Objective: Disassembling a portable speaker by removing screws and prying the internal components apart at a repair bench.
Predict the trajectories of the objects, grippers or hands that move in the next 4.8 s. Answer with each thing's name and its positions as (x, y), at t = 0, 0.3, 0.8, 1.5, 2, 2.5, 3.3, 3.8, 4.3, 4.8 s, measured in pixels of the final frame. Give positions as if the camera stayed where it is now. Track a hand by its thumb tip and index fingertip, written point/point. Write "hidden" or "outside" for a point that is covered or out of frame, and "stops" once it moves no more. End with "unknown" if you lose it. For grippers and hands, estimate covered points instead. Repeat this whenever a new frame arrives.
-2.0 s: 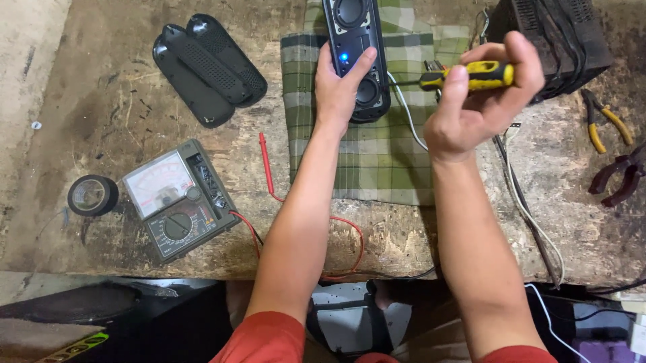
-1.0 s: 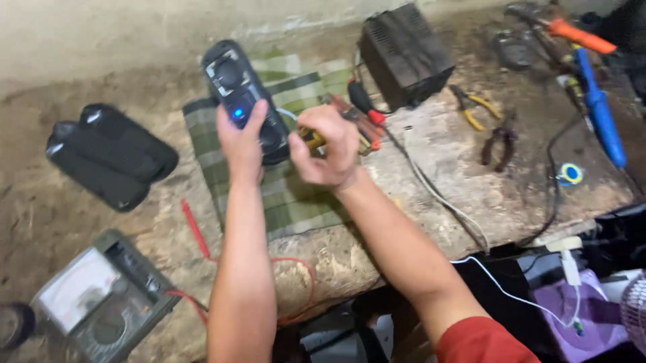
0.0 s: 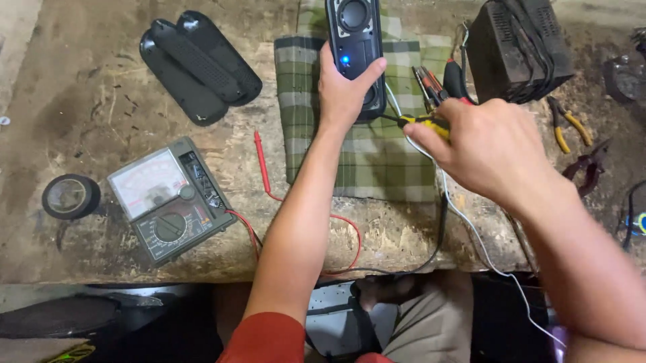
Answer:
black portable speaker with blue LED: (357, 52) (357, 54) (362, 56) (364, 48) (367, 53) (362, 55) (385, 51) stops
yellow and black screwdriver: (424, 125) (414, 128) (419, 128) hidden hidden (447, 138) (441, 131) (435, 120) (434, 116) (443, 130)
left hand: (382, 63)/(344, 38) (381, 65)/(342, 41) (386, 68)/(332, 44) (390, 63)/(339, 36) (393, 70)/(342, 41) (390, 74)/(339, 45) (408, 74)/(360, 36) stops
right hand: (410, 128)/(451, 134) (433, 133)/(418, 125) (414, 143)/(431, 125) (402, 147)/(424, 133) (419, 150)/(418, 142) (393, 123)/(392, 109) (398, 123)/(407, 116) (399, 109)/(397, 74) (391, 98)/(395, 78) (392, 117)/(394, 111)

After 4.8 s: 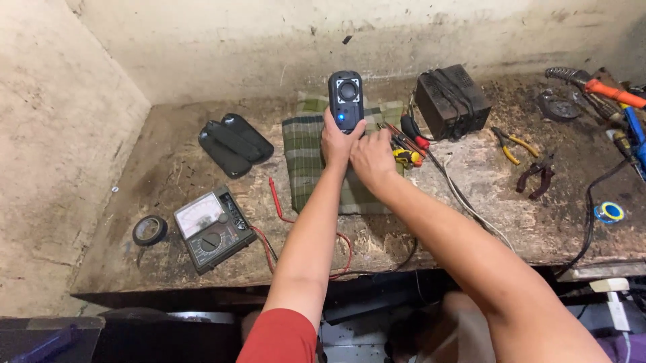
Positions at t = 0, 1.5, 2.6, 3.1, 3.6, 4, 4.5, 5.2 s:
black portable speaker with blue LED: (348, 110) (341, 110) (343, 110) (343, 111) (344, 110) (341, 112) (330, 119) (323, 125)
yellow and black screwdriver: (398, 153) (393, 143) (395, 154) (398, 150) (398, 145) (401, 137) (413, 139) (359, 140)
left hand: (363, 122)/(331, 106) (359, 121)/(326, 108) (359, 122)/(329, 109) (360, 122)/(328, 109) (361, 122)/(328, 109) (360, 121)/(327, 109) (346, 121)/(319, 118) (333, 116)/(321, 121)
right hand: (359, 149)/(363, 147) (357, 143)/(359, 140) (356, 146)/(364, 140) (360, 149)/(363, 151) (360, 149)/(362, 150) (361, 148)/(357, 138) (376, 141)/(378, 141) (364, 134)/(361, 128)

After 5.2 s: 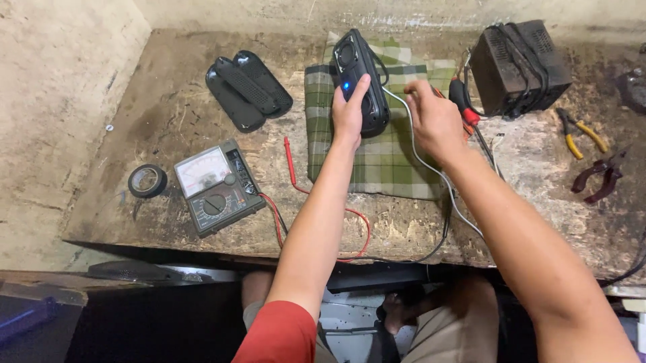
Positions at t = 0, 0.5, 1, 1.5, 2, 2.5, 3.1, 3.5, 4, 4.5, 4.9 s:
black portable speaker with blue LED: (359, 82) (358, 78) (355, 78) (380, 78) (377, 64) (411, 43) (377, 43) (391, 54) (391, 56) (397, 59) (391, 58)
yellow and black screwdriver: (403, 108) (353, 103) (258, 113) (436, 105) (414, 112) (439, 111) (456, 107) (444, 97) (443, 86) (436, 114) (410, 130)
left hand: (376, 71)/(357, 76) (372, 78)/(356, 70) (360, 84)/(355, 78) (367, 71)/(365, 68) (364, 64)/(363, 53) (383, 50)/(393, 71) (354, 54)/(399, 58) (367, 59)/(399, 65) stops
right hand: (411, 100)/(407, 92) (271, 102)/(269, 98) (199, 130)/(203, 119) (490, 28)/(468, 34) (394, 107)/(400, 92) (427, 86)/(418, 78) (455, 109)/(472, 89) (428, 110)/(445, 87) (441, 90)/(452, 68) (431, 126)/(429, 114) (410, 139)/(407, 127)

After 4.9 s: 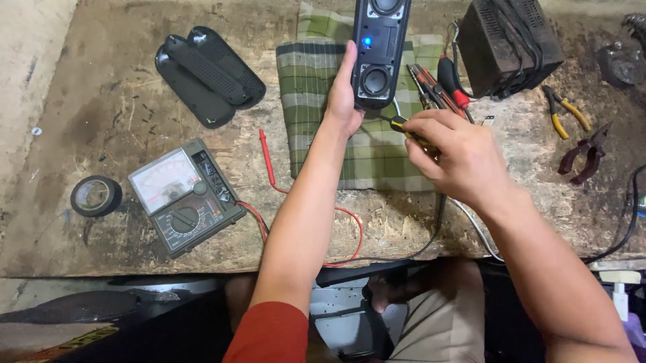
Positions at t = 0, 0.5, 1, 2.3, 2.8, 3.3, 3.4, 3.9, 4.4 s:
yellow and black screwdriver: (410, 131) (391, 122) hidden (431, 119) (409, 119) (429, 92) (432, 87) (439, 99) (437, 93)
left hand: (352, 43)/(384, 49) (355, 46)/(386, 59) (346, 46)/(372, 45) (345, 52)/(362, 59) (360, 39)/(372, 69) (359, 40)/(367, 43) stops
right hand: (409, 141)/(406, 127) (396, 141)/(393, 126) (397, 128)/(396, 123) (381, 125)/(386, 115) (364, 127)/(377, 119) (369, 92)/(377, 95) (368, 95)/(375, 95) (379, 102)/(380, 94) (381, 95)/(382, 108)

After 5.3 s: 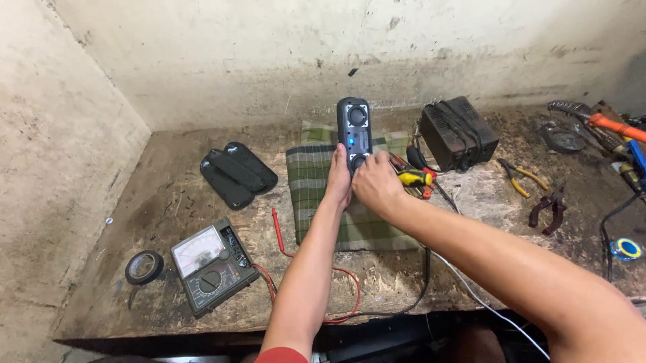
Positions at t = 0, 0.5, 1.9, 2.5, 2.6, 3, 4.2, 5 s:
yellow and black screwdriver: (405, 177) (414, 179) (419, 172) (413, 171) (414, 166) (413, 163) (415, 161) (425, 187)
right hand: (359, 179)/(364, 176) (368, 179)/(369, 178) (375, 178)/(379, 178) (370, 178)/(373, 175) (370, 176)/(376, 175) (366, 174)/(367, 171) stops

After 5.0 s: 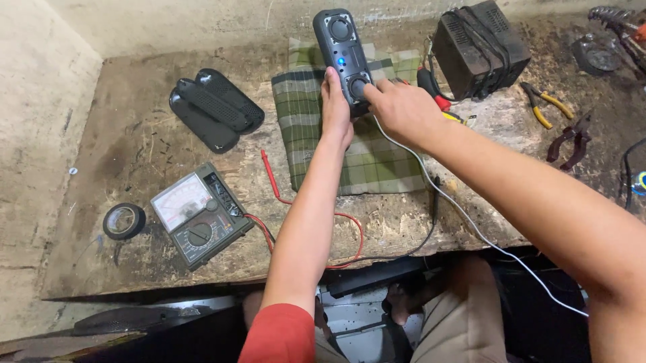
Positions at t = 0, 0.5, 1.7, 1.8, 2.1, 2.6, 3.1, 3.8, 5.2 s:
black portable speaker with blue LED: (345, 59) (341, 62) (338, 64) (341, 61) (348, 58) (341, 61) (349, 64) (348, 65) (350, 72)
yellow and black screwdriver: (440, 115) hidden (233, 125) (256, 119) (387, 85) (401, 83) (406, 74) (440, 73) (387, 110)
left hand: (330, 64)/(335, 72) (319, 72)/(337, 71) (320, 66)/(346, 71) (321, 67)/(345, 72) (330, 65)/(356, 67) (321, 65)/(357, 70) (326, 65)/(359, 70) (326, 66)/(354, 68) (325, 71)/(347, 68)
right hand: (373, 104)/(371, 97) (363, 89)/(369, 80) (174, 142)/(169, 139) (162, 143)/(159, 129) (399, 7)/outside (389, 82)/(391, 77) (403, 81)/(413, 63) (445, 70)/(470, 45) (374, 114)/(396, 115)

